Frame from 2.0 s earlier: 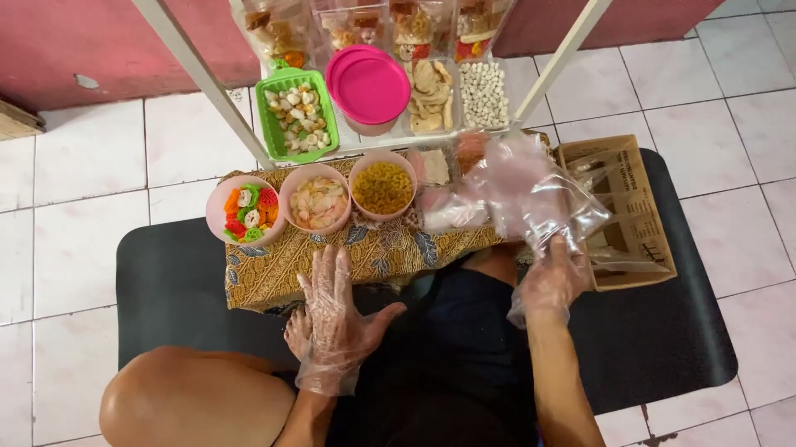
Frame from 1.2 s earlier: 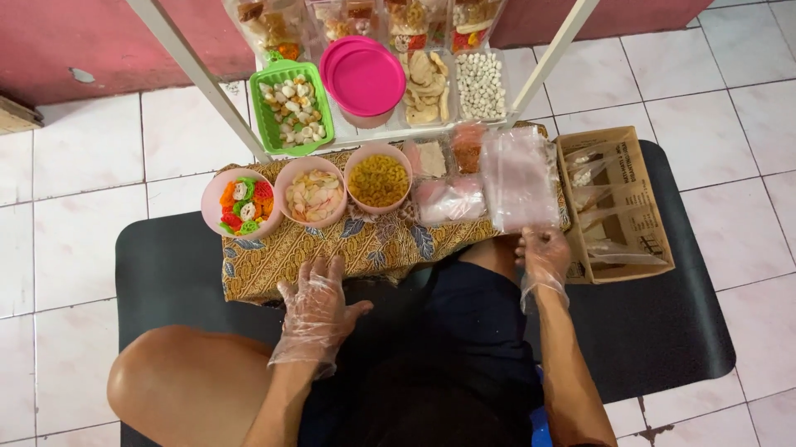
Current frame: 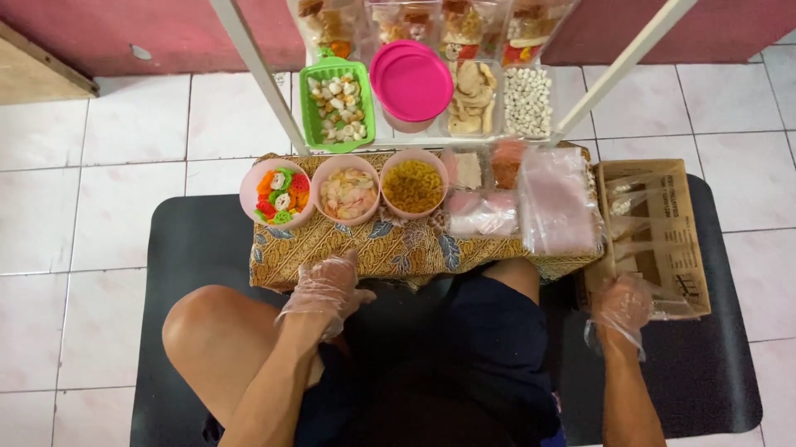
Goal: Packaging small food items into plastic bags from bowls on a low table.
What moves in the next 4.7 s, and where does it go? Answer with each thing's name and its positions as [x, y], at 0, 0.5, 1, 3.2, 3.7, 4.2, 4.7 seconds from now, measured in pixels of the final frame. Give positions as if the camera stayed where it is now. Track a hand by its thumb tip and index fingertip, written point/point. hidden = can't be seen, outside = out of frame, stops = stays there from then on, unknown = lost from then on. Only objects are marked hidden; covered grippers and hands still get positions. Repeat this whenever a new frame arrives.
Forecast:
cardboard box of filled snack bags: [649, 240] [649, 235] [649, 238] hidden hidden [632, 430] hidden
left hand: [375, 299]/[353, 251] [373, 296]/[357, 266] [375, 298]/[360, 265] [369, 300]/[350, 267] [362, 303]/[342, 263] stops
right hand: [609, 274]/[621, 279] [611, 285]/[636, 288] [616, 290]/[620, 305] unknown

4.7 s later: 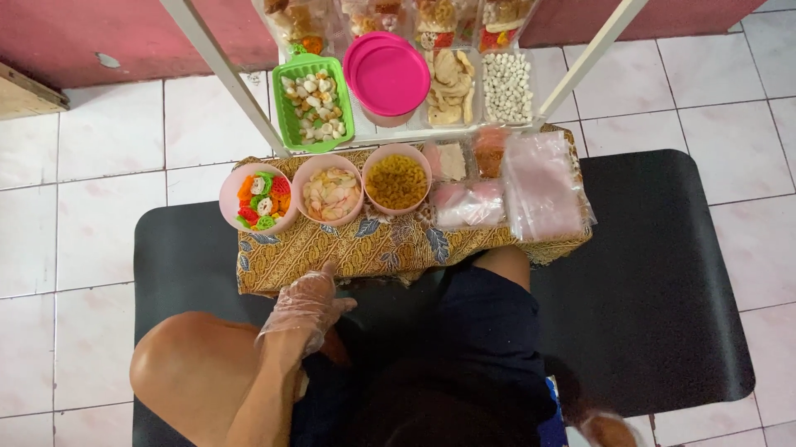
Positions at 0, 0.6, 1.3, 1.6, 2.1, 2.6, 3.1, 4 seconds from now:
left hand: [355, 303]/[331, 267] [358, 305]/[337, 282] [347, 305]/[329, 277] [348, 305]/[329, 281] [349, 306]/[329, 283] [350, 306]/[331, 284] [351, 307]/[331, 283] [366, 288]/[344, 255]
right hand: [563, 393]/[575, 403] [495, 210]/[505, 220] [472, 201]/[475, 202] [470, 200]/[477, 197] [454, 198]/[461, 194] [453, 199]/[460, 198] [460, 198]/[461, 189] [473, 201]/[482, 196]

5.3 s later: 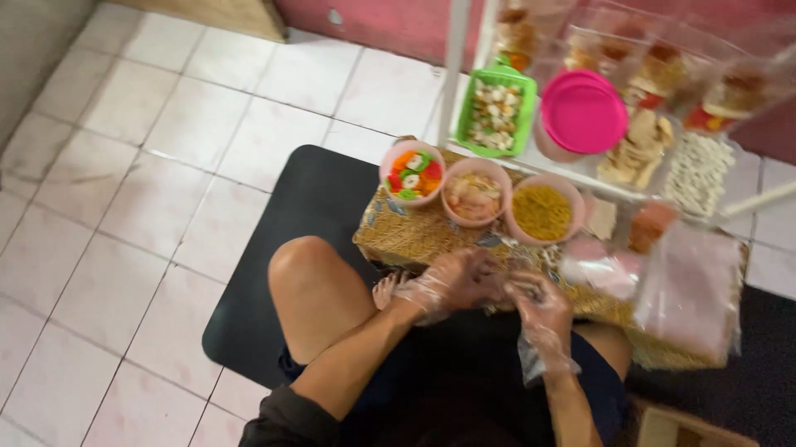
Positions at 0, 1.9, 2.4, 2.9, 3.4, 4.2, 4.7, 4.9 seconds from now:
empty cardboard box: [690, 430] [644, 359] [711, 265] [724, 257] [721, 254] stops
small clear plastic bag: [504, 281] [423, 245] [423, 244] [440, 243] [439, 242] [452, 295] [435, 300] [441, 290]
left hand: [504, 300]/[494, 266] [411, 250]/[418, 235] [414, 249]/[421, 232] [435, 240]/[444, 239] [432, 249]/[430, 234] [454, 289]/[455, 295] [450, 297]/[450, 301] [451, 281]/[450, 285]
right hand: [504, 285]/[512, 275] [596, 382]/[607, 391] [666, 273]/[671, 275] [684, 265]/[677, 258] [673, 307]/[674, 313] [535, 284]/[532, 276] [450, 293]/[452, 278] [453, 285]/[454, 273]

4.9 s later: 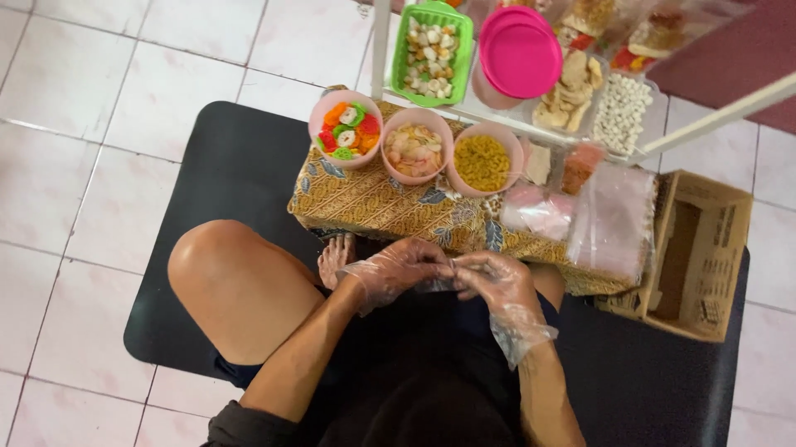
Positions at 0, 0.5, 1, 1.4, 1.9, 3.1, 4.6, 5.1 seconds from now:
small clear plastic bag: [442, 277] [443, 247] [434, 232] [445, 228] [443, 228] [423, 218] [448, 235] [443, 242]
pink bowl of yellow macaroni: [484, 161] [484, 161] [484, 161] [484, 161] [484, 161] [494, 168] [482, 205] [482, 205]
left hand: [454, 268]/[452, 273] [451, 239]/[448, 230] [443, 220]/[438, 201] [456, 232]/[445, 210] [454, 234]/[439, 212] [426, 225]/[407, 218] [448, 246]/[456, 218] [451, 247]/[450, 228]
right hand: [455, 273]/[456, 260] [448, 242]/[458, 236] [440, 225]/[448, 220] [446, 219]/[458, 214] [446, 222]/[452, 215] [479, 199]/[479, 197] [461, 236]/[456, 230] [455, 236]/[457, 233]

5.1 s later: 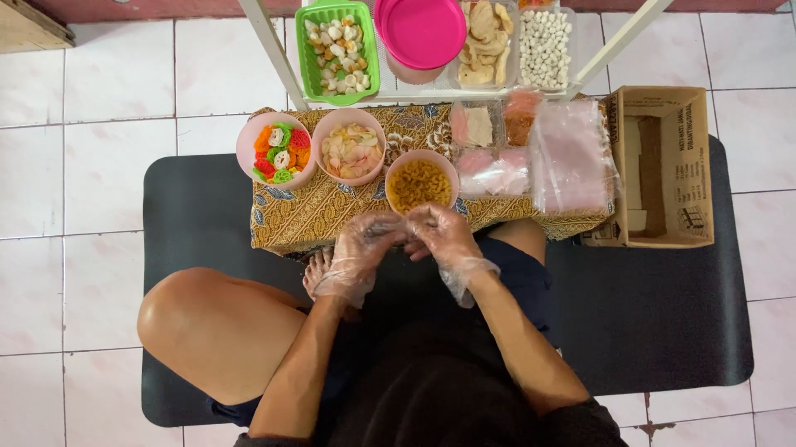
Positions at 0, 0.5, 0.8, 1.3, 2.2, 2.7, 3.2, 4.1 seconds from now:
small clear plastic bag: [398, 231] [402, 227] [394, 224] [379, 216] [371, 207] stops
left hand: [407, 234]/[400, 216] [414, 230]/[395, 209] [410, 237]/[398, 208] [395, 213]/[388, 198] [385, 207]/[375, 190] [395, 210]/[380, 186] [396, 213]/[381, 190] [394, 204]/[387, 195]
right hand: [407, 222]/[410, 218] [407, 223]/[420, 204] [408, 212]/[416, 198] [438, 178]/[438, 176] [444, 170]/[441, 185] [426, 188]/[419, 190] [428, 173]/[428, 168] [430, 178]/[429, 175]

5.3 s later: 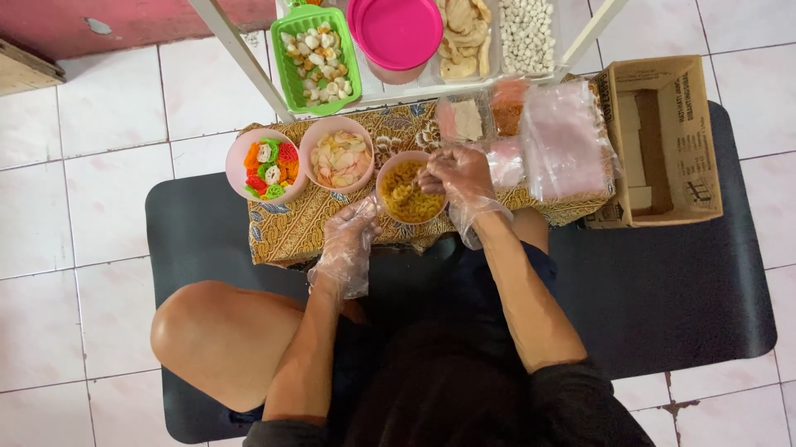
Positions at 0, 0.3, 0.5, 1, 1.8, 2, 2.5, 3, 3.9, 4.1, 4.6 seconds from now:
small metal spoon: [408, 189] [402, 187] [396, 188] [380, 200] [429, 181] [420, 195] [414, 199] [419, 195] [419, 193] [414, 194] [398, 187]
right hand: [424, 169]/[425, 162] [416, 171]/[416, 163] [413, 174]/[409, 165] [391, 192]/[390, 185] [446, 163]/[435, 167] [429, 179]/[425, 177] [420, 182]/[418, 177] [430, 172]/[425, 170] [414, 181]/[414, 176] [420, 179]/[418, 173] [416, 169]/[413, 161]

